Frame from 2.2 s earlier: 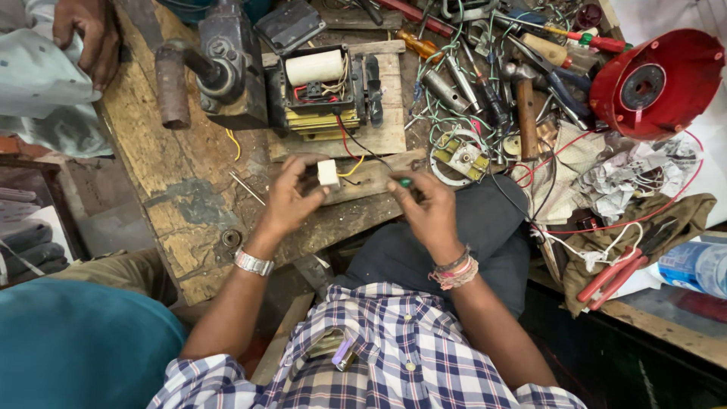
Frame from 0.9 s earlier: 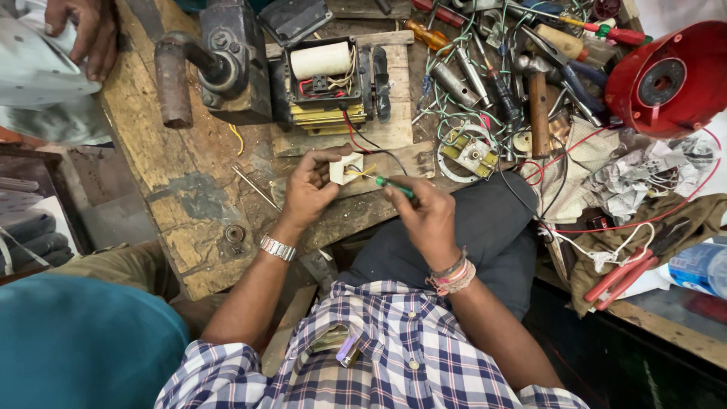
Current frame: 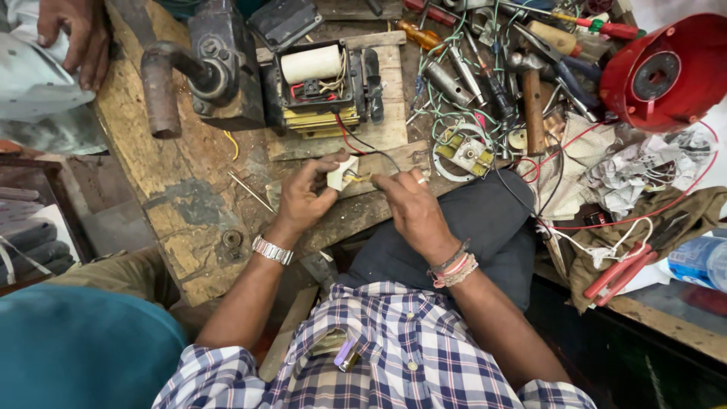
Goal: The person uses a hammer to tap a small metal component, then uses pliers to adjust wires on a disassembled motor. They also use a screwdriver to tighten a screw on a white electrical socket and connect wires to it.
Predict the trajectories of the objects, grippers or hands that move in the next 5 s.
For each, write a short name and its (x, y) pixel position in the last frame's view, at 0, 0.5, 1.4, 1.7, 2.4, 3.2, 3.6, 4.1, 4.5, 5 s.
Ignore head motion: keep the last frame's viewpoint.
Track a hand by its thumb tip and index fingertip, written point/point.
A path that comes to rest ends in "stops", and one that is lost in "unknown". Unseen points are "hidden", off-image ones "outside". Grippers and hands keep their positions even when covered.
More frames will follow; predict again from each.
white electrical socket with yellow wire: (342, 174) (342, 173) (346, 172) (351, 175) (259, 156) (278, 176) stops
small green screwdriver: (381, 187) (383, 185) (388, 191) (385, 183) (426, 193) (459, 194) (475, 195) (458, 195) (409, 246) (418, 206)
narrow wooden plank: (375, 168) (375, 168) (375, 168) (375, 168) (375, 168) (341, 192) (247, 192) (217, 143) stops
short black lead wire: (376, 151) (376, 151) (376, 151) (376, 151) (380, 159) (375, 178) (373, 178) (373, 178) (373, 178) (369, 170)
left hand: (340, 181)/(341, 160) (338, 181)/(338, 162) (341, 181)/(343, 154) (351, 184)/(356, 152) (267, 163)/(255, 130) (331, 202)/(332, 196) (233, 191)/(230, 189) (211, 118)/(212, 106) (338, 199)/(342, 191) (357, 185)/(362, 181)
right hand: (382, 192)/(372, 162) (379, 182)/(387, 144) (356, 171)/(359, 161) (354, 164)/(353, 150) (402, 157)/(409, 145) (409, 167)/(409, 168) (467, 153)/(460, 157) (439, 160)/(432, 156) (376, 220)/(380, 210) (381, 185)/(388, 149)

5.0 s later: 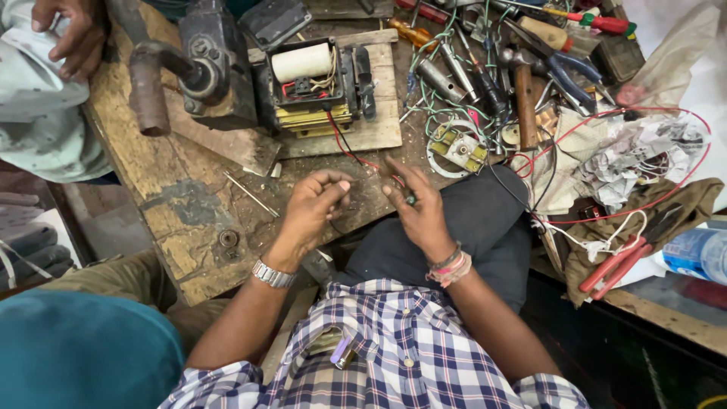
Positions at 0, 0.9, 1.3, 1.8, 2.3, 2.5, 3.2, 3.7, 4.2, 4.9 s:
small green screwdriver: (409, 198) (415, 192) (372, 189) (372, 205) (397, 201) (403, 206) (388, 220) (394, 215) stops
short black lead wire: (350, 156) (351, 163) (354, 160) (353, 164) (369, 183) (367, 186) (374, 183) (383, 179) stops
left hand: (350, 180)/(355, 176) (344, 178)/(344, 168) (357, 167)/(356, 155) (359, 177)/(361, 164) (358, 195)/(371, 179) (359, 196)/(370, 180) (357, 201)/(373, 179) (362, 195)/(379, 175) stops
right hand: (372, 178)/(378, 143) (381, 167)/(387, 154) (370, 164)/(350, 127) (360, 171)/(348, 142) (359, 175)/(363, 158) (366, 178)/(376, 156) (367, 188)/(373, 164) (381, 183)/(385, 162) (384, 183)/(387, 159) (381, 183)/(382, 163)

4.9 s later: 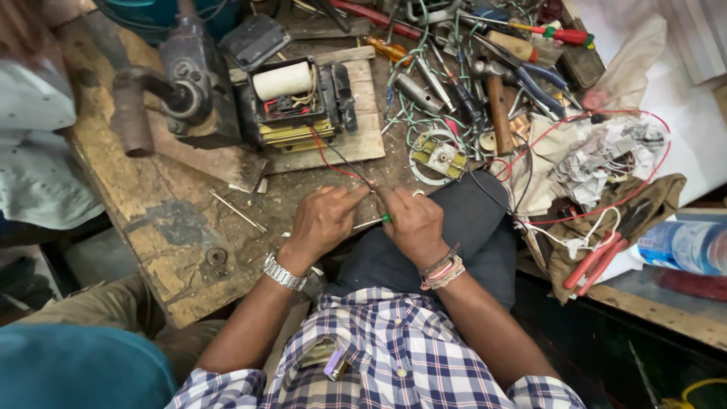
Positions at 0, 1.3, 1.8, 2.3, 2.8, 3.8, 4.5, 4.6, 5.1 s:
small green screwdriver: (383, 218) (403, 195) (393, 205) (411, 194) (405, 199) (407, 200) (411, 195) (411, 197) (408, 187)
round metal washer: (216, 256) (216, 256) (216, 256) hidden hidden (176, 200) (184, 202) stops
short black lead wire: (370, 187) (367, 187) (361, 189) (351, 187) (351, 187) (351, 187) (351, 187) (351, 187) (345, 192)
left hand: (354, 203)/(368, 186) (349, 208)/(365, 190) (346, 211)/(362, 192) (251, 194)/(238, 179) (236, 238)/(213, 228) (119, 200)/(109, 183) (292, 201)/(282, 191) (330, 195)/(318, 179) (354, 191)/(349, 194)
right hand: (367, 191)/(367, 171) (362, 184)/(365, 185) (360, 189)/(365, 184) (373, 164)/(368, 170) (368, 179)/(366, 181) (369, 180)/(367, 180) (379, 176)/(386, 174) (376, 181)/(383, 177) (392, 180)/(407, 143)

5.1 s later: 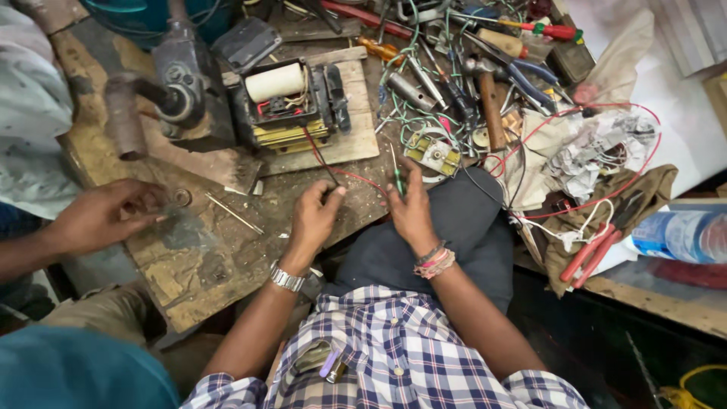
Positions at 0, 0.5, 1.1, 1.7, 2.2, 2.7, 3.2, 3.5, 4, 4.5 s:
small green screwdriver: (399, 180) (373, 167) stops
short black lead wire: (337, 185) (344, 195) (345, 208) (326, 205) (335, 201) (345, 196) stops
left hand: (346, 184)/(341, 188) (340, 199)/(344, 199) (338, 218)/(340, 207) (319, 239)/(310, 233) (350, 234)/(336, 208) (331, 173)/(312, 143) (338, 209)/(312, 176) (332, 220)/(303, 191) (329, 228)/(303, 200) (339, 238)/(302, 203)
right hand: (381, 172)/(395, 135) (359, 218)/(352, 198) (347, 210)/(348, 208) (497, 237)/(503, 230) (456, 277)/(446, 234) (380, 194)/(379, 169) (380, 200)/(395, 154) (415, 214)/(400, 153) (413, 198)/(397, 193) (557, 226)/(562, 217)

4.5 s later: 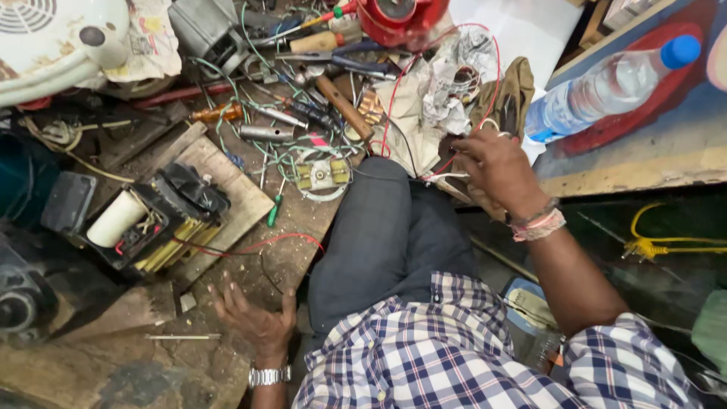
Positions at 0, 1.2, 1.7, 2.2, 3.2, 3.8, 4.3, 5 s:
long red wire: (498, 59) (498, 59) (498, 59) (498, 59) (498, 59) (523, 57) (571, 256) (458, 243)
cream cloth rag: (406, 123) (406, 123) (406, 123) (406, 123) (420, 148) (415, 150) stops
left hand: (290, 285)/(231, 281) (306, 278)/(252, 272) (311, 279)/(242, 276) (234, 313)/(182, 311) (418, 206)/(425, 196) (416, 260)/(420, 251) (420, 305)/(431, 289) (223, 260)/(197, 250)
right hand: (457, 156)/(455, 146) (666, 186)/(704, 160) unknown

